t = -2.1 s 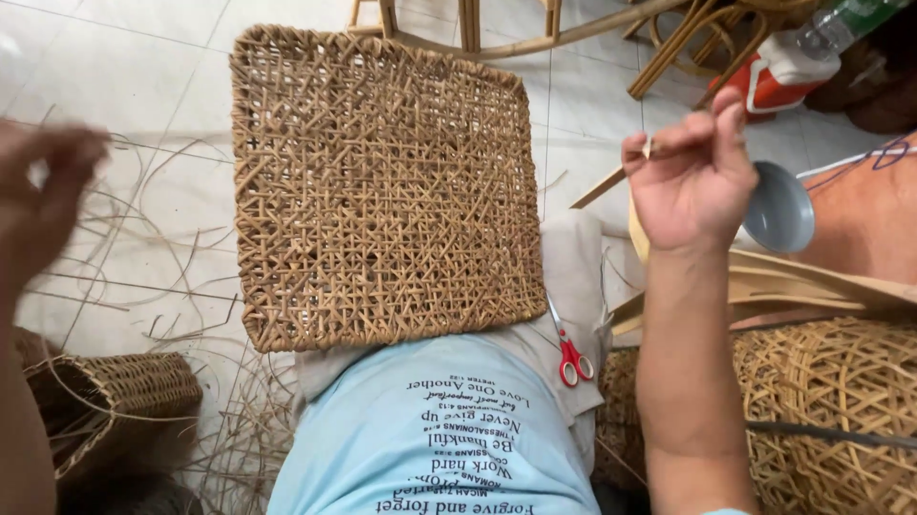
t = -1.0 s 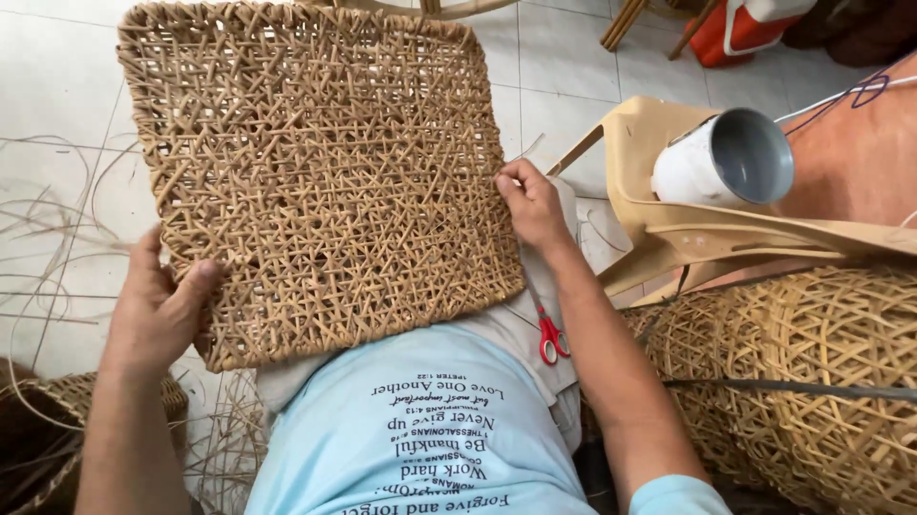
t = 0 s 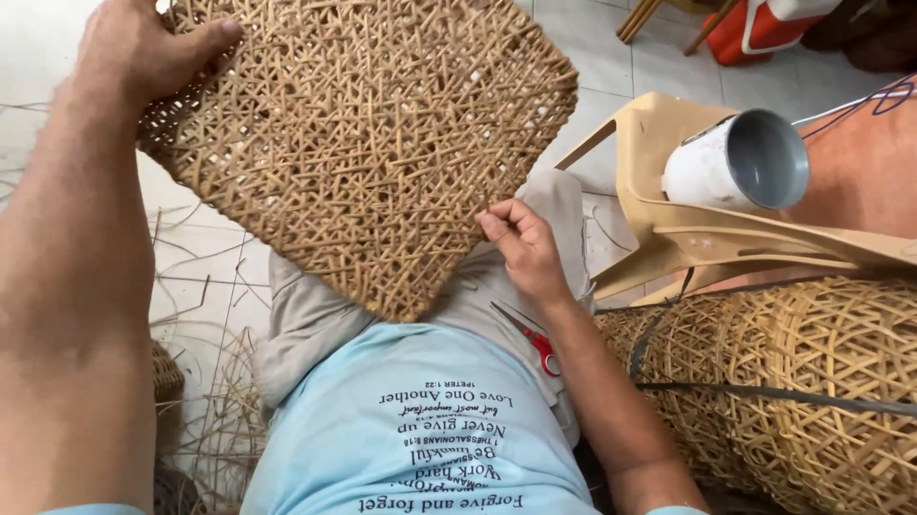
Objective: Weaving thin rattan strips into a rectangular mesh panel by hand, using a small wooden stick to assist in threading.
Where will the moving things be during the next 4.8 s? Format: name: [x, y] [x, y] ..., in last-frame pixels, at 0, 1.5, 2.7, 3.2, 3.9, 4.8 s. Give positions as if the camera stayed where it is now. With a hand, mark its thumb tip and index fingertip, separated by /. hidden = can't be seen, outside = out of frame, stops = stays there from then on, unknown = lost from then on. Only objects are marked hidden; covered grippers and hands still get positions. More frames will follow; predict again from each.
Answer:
square woven rattan panel: [365, 107] [327, 136] [295, 140] [305, 145] [303, 135] [289, 125]
thin rattan strip: hidden [433, 283] [414, 294] [413, 290] [406, 286] [411, 318]
left hand: [238, 26]/outside [291, 250]/[238, 202] [357, 297]/[353, 288] [362, 309]/[355, 298] [384, 306]/[377, 309] [406, 346]/[409, 323]
right hand: [484, 218]/[482, 222] [440, 293]/[436, 282] [427, 286]/[429, 297] [419, 287]/[413, 284] [419, 280]/[412, 279] [411, 329]/[422, 317]

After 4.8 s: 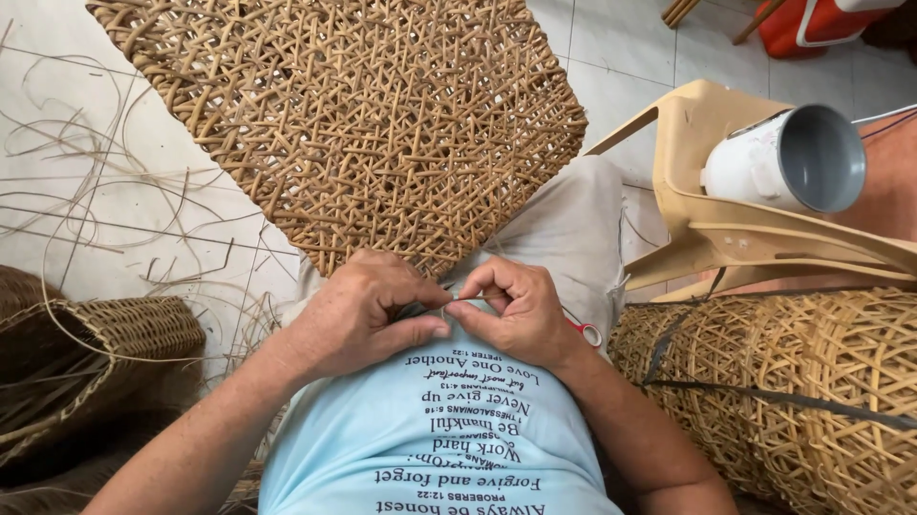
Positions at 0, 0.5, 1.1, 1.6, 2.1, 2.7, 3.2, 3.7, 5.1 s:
square woven rattan panel: [351, 89] [347, 89] [355, 98] [357, 110] [362, 114] [367, 111] [359, 105] [360, 85] [357, 97]
thin rattan strip: [453, 298] [453, 294] [452, 283] [451, 265] [439, 262] [451, 268] [445, 262] [445, 275] [412, 281]
left hand: [449, 326]/[452, 303] [449, 312]/[453, 295] [428, 299]/[437, 283] [397, 284]/[409, 274] [396, 280]/[407, 277] [398, 280]/[401, 278] [416, 269]/[410, 267] [418, 287]/[413, 280] [229, 240]/[230, 237]
right hand: [451, 309]/[463, 298] [445, 301]/[468, 295] [467, 285]/[461, 277] [478, 273]/[483, 283] [458, 271]/[470, 284] [464, 270]/[475, 275] [464, 259]/[468, 259] [467, 271]/[468, 275] [445, 288]/[436, 261]

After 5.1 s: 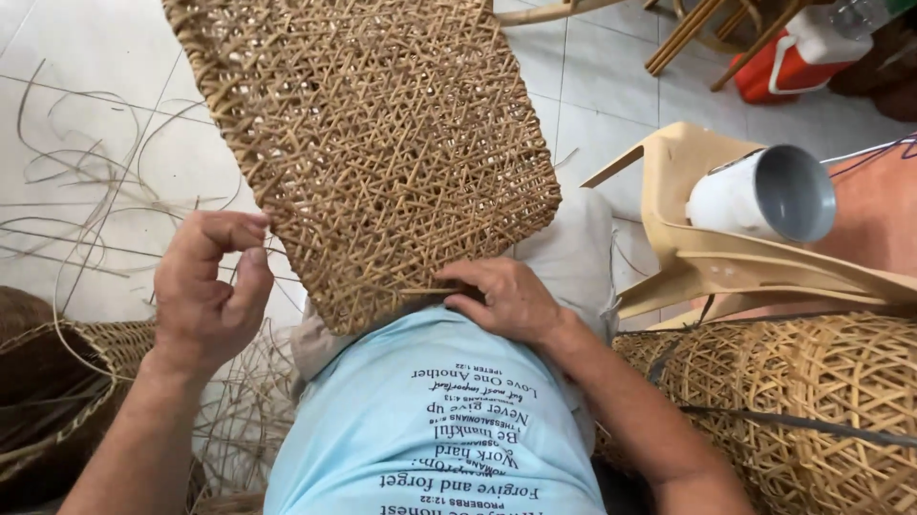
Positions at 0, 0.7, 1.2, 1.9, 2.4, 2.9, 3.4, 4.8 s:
square woven rattan panel: [370, 129] [383, 138] [387, 129] [397, 120] [420, 118] [410, 123] [350, 113] [363, 151]
thin rattan strip: [415, 292] [258, 238] [221, 227] [260, 249] [311, 254] [306, 280] [312, 344] [417, 301]
left hand: [252, 249]/[254, 246] [180, 193]/[165, 193] [169, 180]/[148, 171] [199, 212]/[185, 207] [274, 220]/[249, 204] [339, 170]/[336, 183] [290, 210]/[293, 206] [368, 313]/[357, 276]
right hand: [444, 302]/[436, 276] [423, 263]/[401, 253] [444, 255]/[417, 258] [393, 298]/[395, 253] [359, 277]/[335, 267] [345, 282]/[343, 283] [357, 325]/[359, 335] [440, 300]/[453, 304]

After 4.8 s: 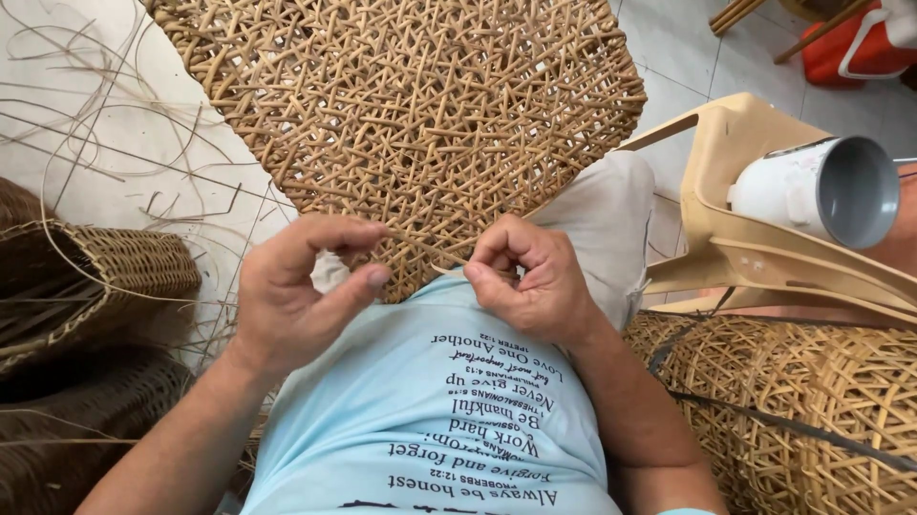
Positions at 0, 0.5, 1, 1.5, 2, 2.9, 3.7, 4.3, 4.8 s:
thin rattan strip: [441, 266] [435, 250] [411, 270] [432, 264] [443, 229] [457, 265] [456, 241] [450, 241] [445, 244]
left hand: [386, 276]/[376, 232] [407, 262]/[399, 245] [399, 293]/[399, 261] [408, 267]/[401, 248] [411, 231]/[411, 218] [399, 276]/[393, 251] [397, 272]/[393, 255] [399, 266]/[397, 254] [395, 258]/[391, 263]
right hand: [467, 268]/[481, 274] [441, 239]/[456, 243] [415, 273]/[456, 279] [456, 265]/[467, 275] [485, 249]/[474, 254] [474, 258]/[497, 275] [468, 230]/[479, 239] [471, 227]/[480, 235] [461, 234]/[475, 237]

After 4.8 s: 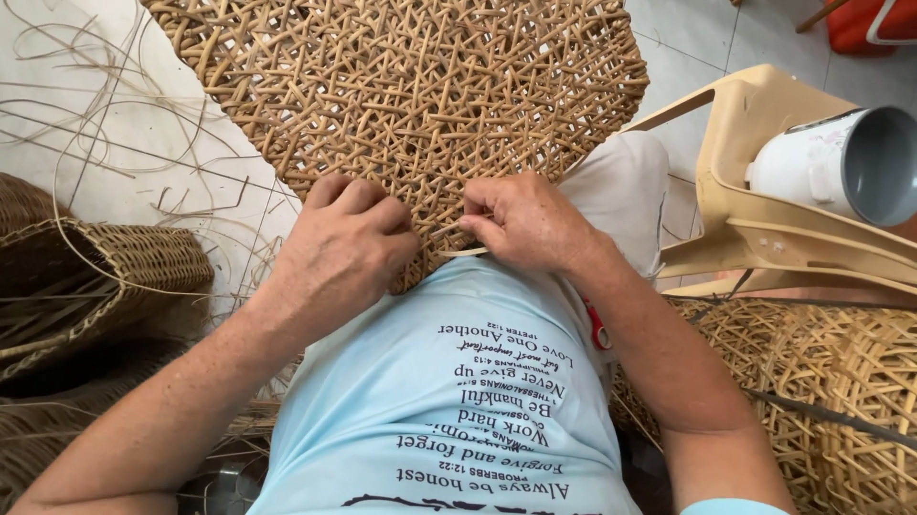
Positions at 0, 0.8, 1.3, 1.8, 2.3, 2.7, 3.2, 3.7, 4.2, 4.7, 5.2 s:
square woven rattan panel: [394, 66] [403, 59] [390, 70] [386, 55] [410, 59] [427, 64] [426, 65] [440, 67] [462, 64] [470, 58] [507, 41]
thin rattan strip: [450, 233] [464, 221] [432, 239] [374, 244] [433, 229] [435, 240] [365, 166] [336, 216] [340, 173] [285, 141] [312, 202]
left hand: [398, 248]/[395, 253] [405, 243]/[405, 242] [379, 257]/[381, 260] [292, 228]/[296, 225] [117, 316]/[96, 319] [393, 291]/[423, 263] [375, 224]/[371, 254] [246, 154]/[260, 202] [282, 83]/[294, 147] [231, 63]/[263, 73] [373, 167]/[384, 122]
right hand: [466, 223]/[480, 226] [416, 250]/[432, 208] [428, 250]/[414, 232] [434, 238]/[422, 235] [435, 235]/[425, 228] [433, 242]/[439, 234] [429, 240]/[426, 237] [427, 238]/[428, 246] [416, 234]/[421, 229] [432, 239]/[426, 238] [386, 222]/[345, 190]

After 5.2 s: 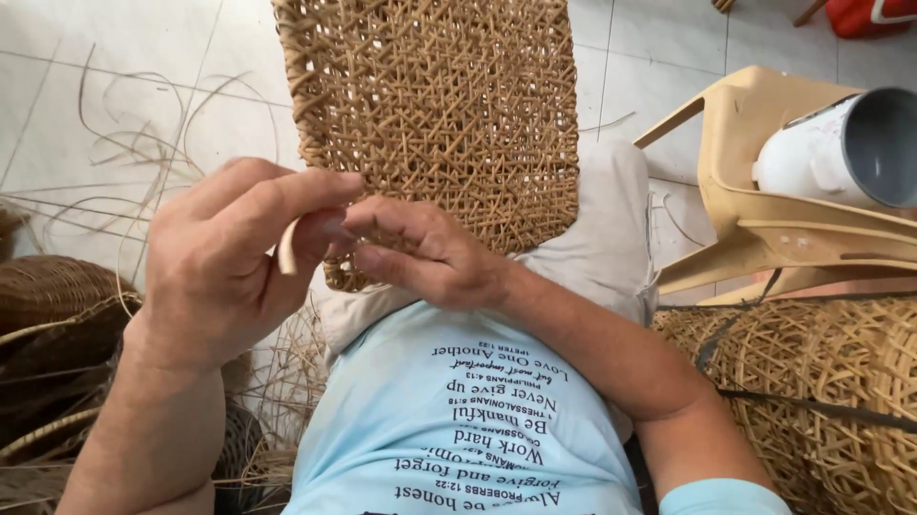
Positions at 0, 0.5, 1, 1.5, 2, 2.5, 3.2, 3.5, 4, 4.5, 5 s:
square woven rattan panel: [433, 97] [419, 102] [419, 102] [419, 102] [420, 112] [393, 112] [402, 115] [389, 119] [385, 123] [392, 125] [398, 117]
thin rattan strip: [289, 246] [375, 249] [392, 255] [398, 243] [410, 240] [422, 263] [415, 288] [422, 291] [425, 286] [416, 266] [435, 284]
left hand: [340, 212]/[343, 174] [270, 398]/[306, 348] [329, 360]/[353, 342] [348, 238]/[268, 130] [354, 241]/[359, 224] [366, 272]/[361, 242] [379, 280]/[342, 225] [383, 283]/[283, 227] [369, 267]/[376, 257] [371, 247]/[363, 251] [403, 287]/[368, 241]
right hand: [359, 257]/[323, 234] [357, 306]/[366, 317] [376, 358]/[370, 340] [427, 258]/[423, 232] [444, 205]/[423, 197] [434, 204]/[418, 191] [426, 246]/[395, 257] [438, 255]/[401, 275] [418, 257]/[381, 278] [384, 273]/[380, 248] [419, 256]/[412, 248]

